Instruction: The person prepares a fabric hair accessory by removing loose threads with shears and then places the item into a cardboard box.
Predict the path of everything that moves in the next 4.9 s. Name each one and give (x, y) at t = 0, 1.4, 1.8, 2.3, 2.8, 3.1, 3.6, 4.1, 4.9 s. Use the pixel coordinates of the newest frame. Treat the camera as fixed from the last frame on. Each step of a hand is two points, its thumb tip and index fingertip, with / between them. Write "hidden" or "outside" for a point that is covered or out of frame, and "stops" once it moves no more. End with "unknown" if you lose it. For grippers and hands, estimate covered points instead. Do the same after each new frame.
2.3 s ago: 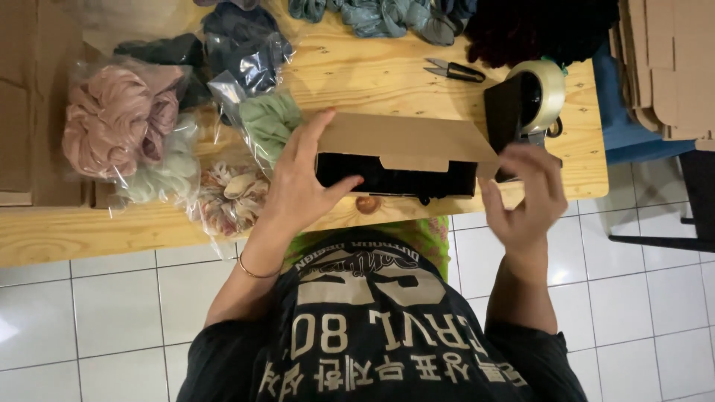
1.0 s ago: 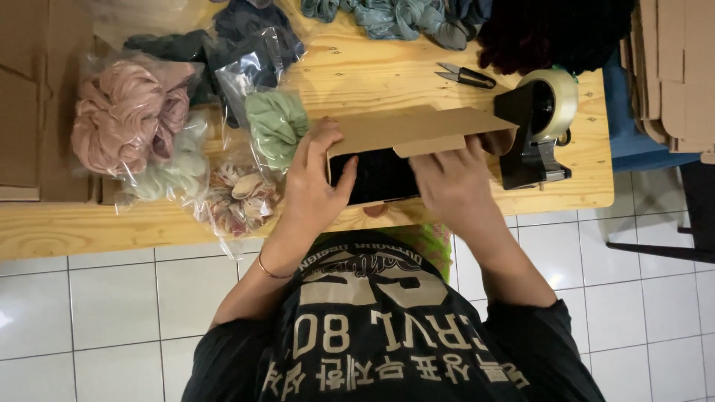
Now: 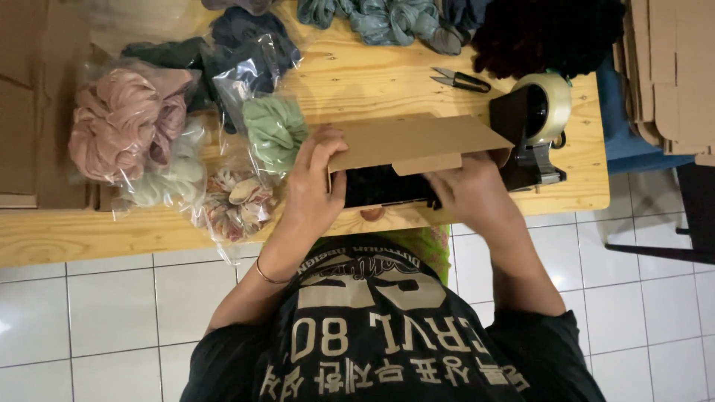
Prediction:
brown cardboard box: (411, 159) (413, 165) (412, 169) (410, 175) (404, 171) (406, 174) (407, 175) (410, 175) (411, 180)
black fabric scrunchie: (387, 186) (400, 195) hidden hidden hidden hidden hidden hidden hidden
left hand: (342, 161)/(344, 143) (349, 173)/(350, 159) (381, 215)/(371, 169) (379, 222)/(382, 171) (388, 208)/(385, 164) (389, 210)/(385, 167) (402, 209)/(396, 173) (401, 208)/(392, 171) (393, 217)/(380, 211)
right hand: (426, 177)/(431, 173) (530, 177)/(535, 149) (476, 186)/(482, 163) (434, 204)/(427, 142) (427, 209)/(414, 148) (423, 214)/(411, 158) (423, 218)/(408, 166) (424, 218)/(410, 164) (427, 209)/(411, 160)

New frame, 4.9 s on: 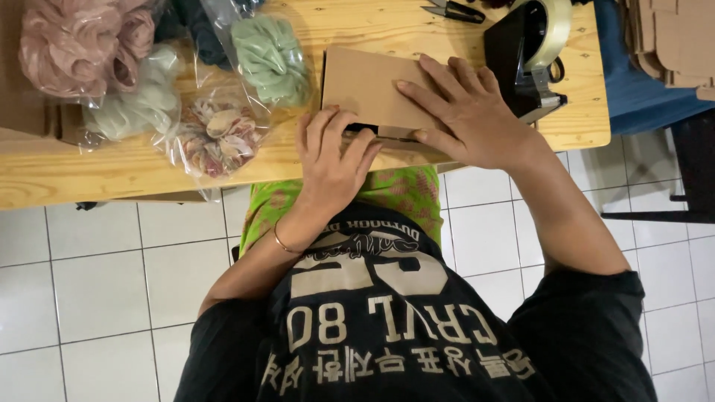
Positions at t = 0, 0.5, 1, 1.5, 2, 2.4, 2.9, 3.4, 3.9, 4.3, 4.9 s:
brown cardboard box: (399, 98) (401, 94) (401, 96) (404, 96) (407, 98) (418, 101) (418, 98) (421, 98) (447, 108) (452, 88) (384, 78)
left hand: (380, 138)/(367, 135) (383, 131)/(370, 132) (380, 132)/(372, 129) (380, 133)/(372, 131) (379, 128)/(378, 127) (364, 121)/(348, 79) (398, 110)/(395, 61) (380, 113)/(336, 46) (383, 128)/(314, 55) (412, 144)/(360, 40) (394, 141)/(362, 65)
right hand: (418, 132)/(399, 82) (417, 130)/(400, 81) (417, 132)/(402, 83) (404, 135)/(397, 81) (389, 145)/(388, 98) (417, 135)/(402, 105) (425, 128)/(407, 102) (480, 132)/(509, 100) (506, 152)/(557, 122) (486, 143)/(512, 114) (399, 158)/(452, 71)

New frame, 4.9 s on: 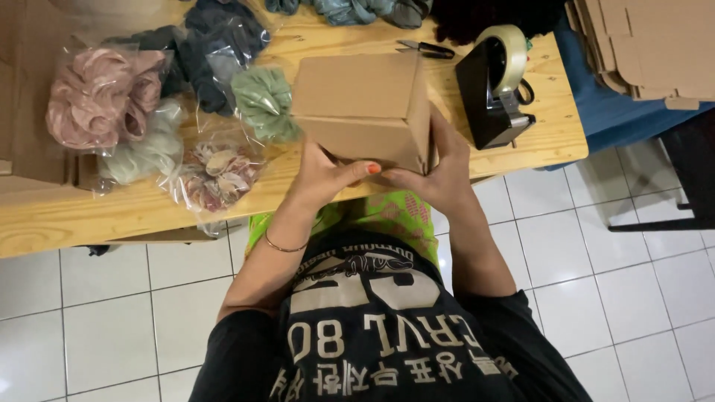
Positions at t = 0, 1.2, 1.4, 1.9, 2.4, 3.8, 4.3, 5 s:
brown cardboard box: (363, 112) (397, 167) (397, 171) (395, 179) (394, 168) (387, 139) (418, 117) (410, 121)
left hand: (376, 165)/(343, 102) (370, 186)/(362, 142) (374, 192)/(361, 148) (377, 209)/(384, 158) (363, 172)/(386, 159) (372, 164)/(365, 128) (392, 182)/(383, 131) (389, 199)/(375, 146)
right hand: (383, 180)/(422, 101) (419, 193)/(437, 145) (412, 198)/(435, 143) (388, 203)/(406, 152) (439, 188)/(444, 155) (401, 176)/(429, 111) (422, 173)/(465, 111) (416, 183)/(447, 116)

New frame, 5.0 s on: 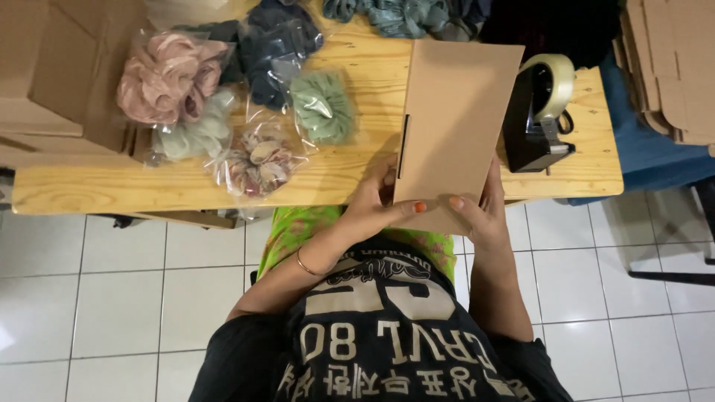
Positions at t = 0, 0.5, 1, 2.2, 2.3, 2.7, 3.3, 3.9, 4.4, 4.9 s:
brown cardboard box: (454, 134) (261, 115) (93, 139) (402, 124) (410, 122) (394, 117) (59, 31) outside (53, 35) (53, 35)
left hand: (424, 207)/(416, 154) (278, 218)/(255, 196) (147, 231)/(109, 177) (382, 181)/(347, 121) (386, 177)/(351, 117) (347, 182)/(247, 86) outside (16, 103)/outside (31, 88)/outside (295, 189)/(299, 170)
right hand: (451, 195)/(490, 134) (385, 144)/(389, 98) (326, 137)/(307, 97) (419, 190)/(438, 115) (428, 196)/(448, 118) (436, 181)/(466, 128) (345, 122)/(349, 78) (371, 132)/(363, 105) (415, 126)/(411, 109) (476, 143)/(476, 129)

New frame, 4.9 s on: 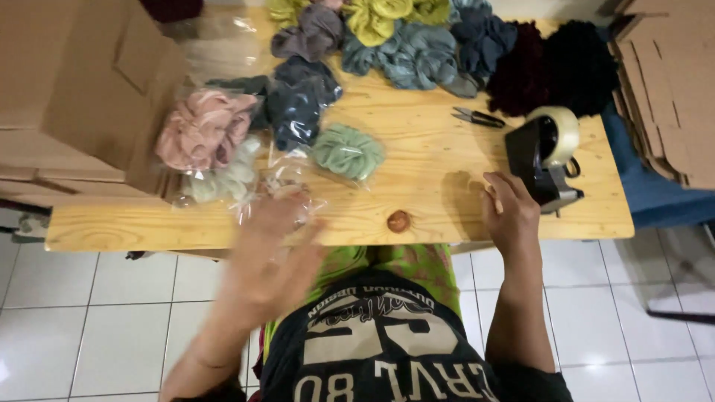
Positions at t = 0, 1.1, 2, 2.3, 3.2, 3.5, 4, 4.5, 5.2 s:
black thread snips: (479, 117) (477, 109) (618, 7) hidden hidden hidden hidden hidden hidden
black fuzzy scrunchie: (581, 67) (581, 67) (581, 67) (570, 59) (452, 130) (457, 147) (463, 166) (466, 192) (449, 146)
left hand: (319, 238)/(325, 223) (432, 225)/(438, 219) (434, 222)/(442, 217) (434, 218)/(444, 214) (438, 145)/(431, 112) (434, 153)/(427, 120) (441, 149)/(433, 107) (444, 192)/(447, 173) (440, 171)/(421, 109)
right hand: (485, 189)/(485, 176) (478, 127)/(469, 106) (604, 22)/(597, 21) (561, 73)/(591, 51) (454, 162)/(454, 127) (479, 147)/(484, 125) (435, 191)/(432, 182) (479, 204)/(491, 135) (478, 200)/(489, 170)

